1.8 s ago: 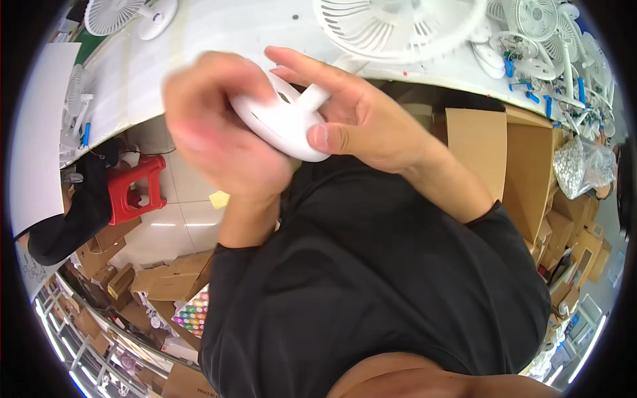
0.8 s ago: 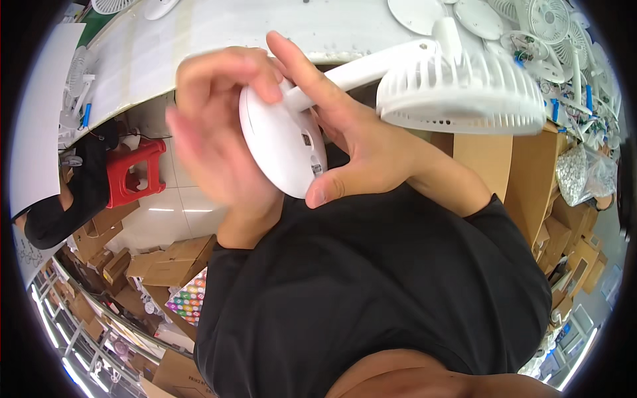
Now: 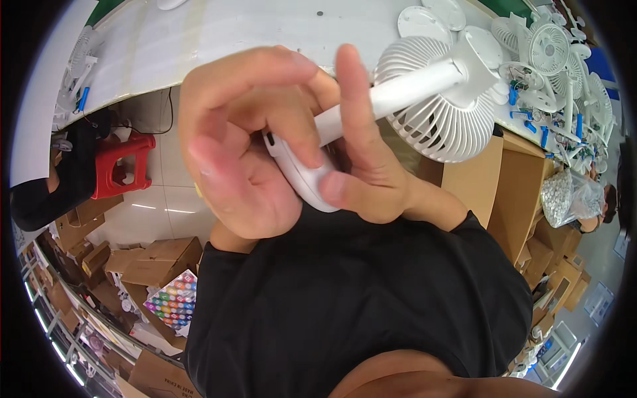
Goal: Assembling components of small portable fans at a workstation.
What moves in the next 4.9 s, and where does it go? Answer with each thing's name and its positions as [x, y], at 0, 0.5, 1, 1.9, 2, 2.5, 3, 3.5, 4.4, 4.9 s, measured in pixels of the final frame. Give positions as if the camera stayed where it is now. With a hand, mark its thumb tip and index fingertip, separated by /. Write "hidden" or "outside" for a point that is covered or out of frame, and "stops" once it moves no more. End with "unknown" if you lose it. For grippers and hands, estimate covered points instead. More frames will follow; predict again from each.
white portable fan: [388, 109] [389, 87] [360, 14] outside outside outside stops
blue cylindrical battery: hidden hidden hidden outside outside outside [318, 17] [331, 94] [337, 76] [339, 69]
left hand: [160, 152]/[301, 69] [177, 165]/[295, 74] [246, 19]/[280, 14] outside [266, 14]/[269, 12] [275, 27]/[276, 26] outside [328, 16]/[314, 1] [292, 5]/outside outside
right hand: [316, 206]/[331, 48] [336, 191]/[359, 10] [360, 81]/[331, 40] outside outside outside outside [346, 30]/[353, 7] outside outside

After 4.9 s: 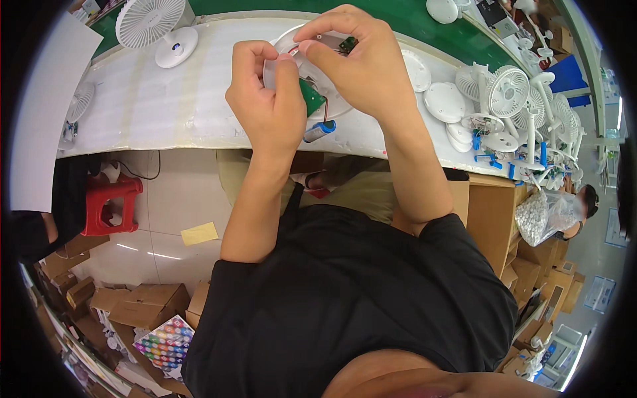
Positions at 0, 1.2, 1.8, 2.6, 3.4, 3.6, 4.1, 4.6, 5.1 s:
white portable fan: [314, 75] [307, 83] [310, 87] [336, 87] [296, 61] [298, 57] [281, 62] [270, 65] [274, 96]
round white base cover: [385, 95] [385, 95] [385, 95] [385, 95] [385, 95] [385, 95] [385, 95] [383, 88] outside
blue cylindrical battery: [320, 130] [317, 144] [323, 141] [389, 84] [282, 63] [294, 60] [285, 63] [270, 67] [271, 114]
left hand: [287, 61]/[281, 53] [278, 80]/[277, 75] [290, 90]/[286, 80] [294, 94]/[284, 87] [266, 64]/[248, 68] [268, 61]/[250, 65] [232, 66]/[237, 63] [222, 81]/[223, 73] [234, 129]/[238, 123]
right hand: [317, 47]/[312, 41] [306, 67]/[298, 53] [304, 65]/[288, 56] [379, 101]/[388, 91] [303, 71]/[298, 52] [308, 76]/[301, 53] [396, 78]/[399, 62] [383, 103]/[392, 93] outside

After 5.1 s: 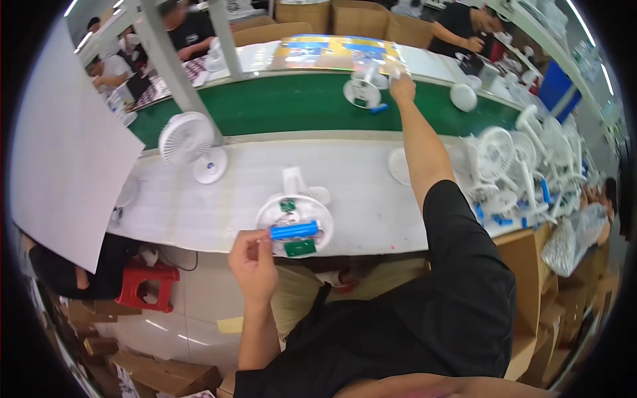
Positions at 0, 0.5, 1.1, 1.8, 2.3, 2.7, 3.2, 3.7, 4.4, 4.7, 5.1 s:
white portable fan: [294, 217] [296, 212] [296, 203] [292, 205] [316, 213] [311, 225] [309, 243] [325, 242] [337, 260] [341, 265] [349, 272]
white portable fan: [366, 86] [228, 93] stops
round white base cover: [396, 74] [298, 87] [410, 203] [385, 237] [323, 237] [313, 246] [314, 260] [310, 286] [304, 305] [303, 314] [311, 324]
blue cylindrical battery: [294, 230] [296, 221] [299, 209] [295, 216] hidden hidden hidden hidden hidden hidden hidden
left hand: [266, 239]/[269, 235] [266, 231]/[269, 223] [272, 223]/[262, 201] [268, 234]/[248, 212] [287, 249]/[266, 226] [293, 269]/[274, 241] [293, 278]/[280, 250] [254, 248]/[284, 254] [275, 298]/[304, 280] [264, 271]/[293, 281] [279, 299]/[306, 305]
right hand: [394, 77]/[396, 78] [308, 82]/[310, 79] [407, 206]/[423, 169] [396, 240]/[401, 206] [337, 232]/[345, 189] [323, 253]/[323, 210] [314, 271]/[305, 237] [317, 297]/[314, 282] [320, 320]/[299, 259] [319, 322]/[299, 265] [319, 334]/[294, 273]

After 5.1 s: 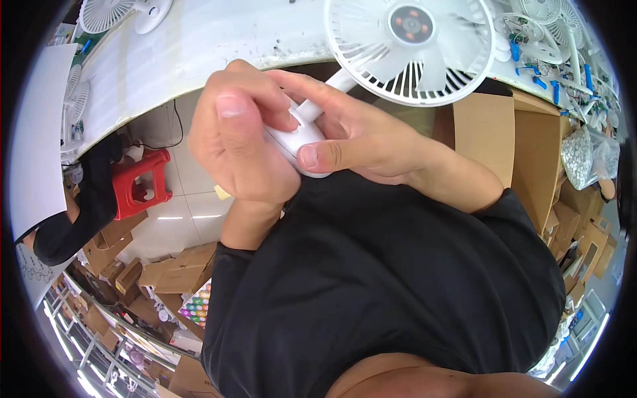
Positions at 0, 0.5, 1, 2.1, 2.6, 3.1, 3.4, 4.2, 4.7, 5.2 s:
white portable fan: [353, 80] [357, 82] [375, 81] outside stops
round white base cover: [289, 151] [263, 137] [280, 145] outside stops
blue cylindrical battery: hidden hidden hidden outside outside outside [358, 28] [354, 36] [352, 40] [347, 38]
left hand: [214, 102]/[276, 115] [190, 84]/[256, 86] [189, 78]/[271, 81] outside outside outside outside outside outside outside
right hand: [305, 172]/[264, 78] [296, 175]/[264, 73] [303, 182]/[263, 50] outside outside outside outside outside outside outside

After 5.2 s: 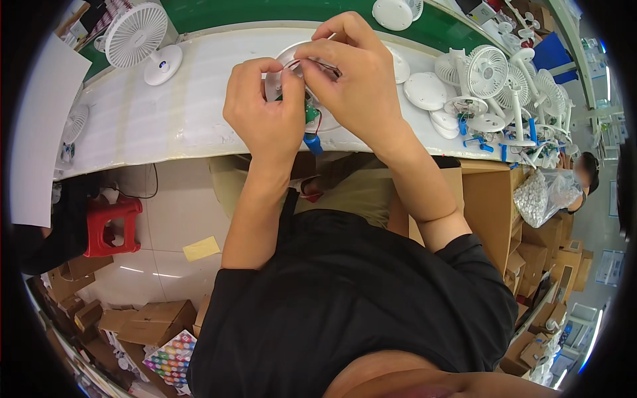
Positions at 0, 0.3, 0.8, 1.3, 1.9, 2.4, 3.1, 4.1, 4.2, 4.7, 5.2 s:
white portable fan: [311, 85] [316, 86] [315, 88] [328, 60] [345, 82] [335, 74] [309, 62] [298, 88] [312, 95] [313, 103] [309, 99]
round white base cover: [398, 66] [398, 66] [398, 66] [398, 66] [398, 66] [398, 66] [398, 66] [399, 98] [402, 111] [321, 116] [312, 117]
blue cylindrical battery: [314, 143] [310, 141] [315, 141] [354, 112] [413, 77] [333, 74] [299, 65] [290, 92] [307, 99] hidden hidden
left hand: [283, 72]/[281, 69] [282, 73]/[277, 70] [285, 82]/[287, 73] [290, 79]/[292, 65] [301, 99]/[303, 86] [311, 86]/[300, 71] [274, 78]/[269, 67] [256, 105]/[237, 79] [270, 115]/[252, 85] [276, 140]/[261, 107] [278, 144]/[252, 110]
right hand: [309, 64]/[303, 56] [312, 65]/[301, 56] [310, 67]/[299, 62] [401, 87]/[394, 89] [400, 88]/[390, 72] [356, 69]/[356, 53] [334, 77]/[325, 52] [411, 103]/[417, 80] [422, 114]/[432, 80] [341, 113]/[351, 77] [329, 130]/[343, 87]

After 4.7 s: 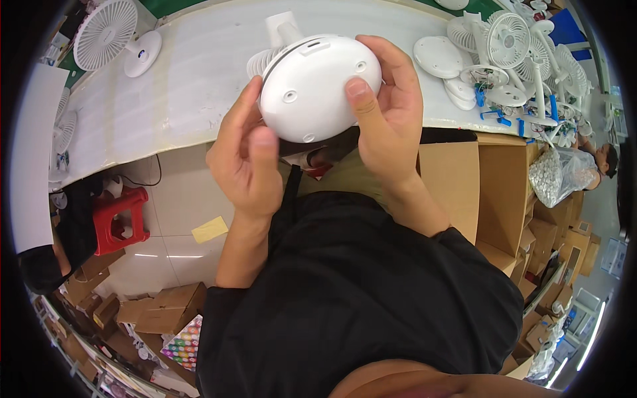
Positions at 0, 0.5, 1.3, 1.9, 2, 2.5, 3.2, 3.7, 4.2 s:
white portable fan: [309, 78] [304, 71] [294, 92] [369, 157] [369, 165] [376, 173] [384, 200] [375, 138] outside
round white base cover: [320, 92] [308, 97] [286, 144] [300, 190] [315, 201] [288, 208] [294, 230] [291, 180] outside
left hand: [269, 123]/[248, 85] [272, 128]/[238, 90] [207, 110]/[260, 101] [269, 202]/[316, 151] [300, 198]/[324, 146] [226, 158]/[279, 163] [223, 187]/[294, 177] [256, 134]/[281, 142] [226, 73]/[231, 67]
right hand: [346, 87]/[357, 42] [333, 107]/[347, 54] [301, 148]/[294, 96] [312, 194]/[284, 105] [319, 195]/[282, 112] [299, 222]/[266, 126] [307, 251]/[278, 129] [298, 215]/[275, 108] [347, 4]/outside

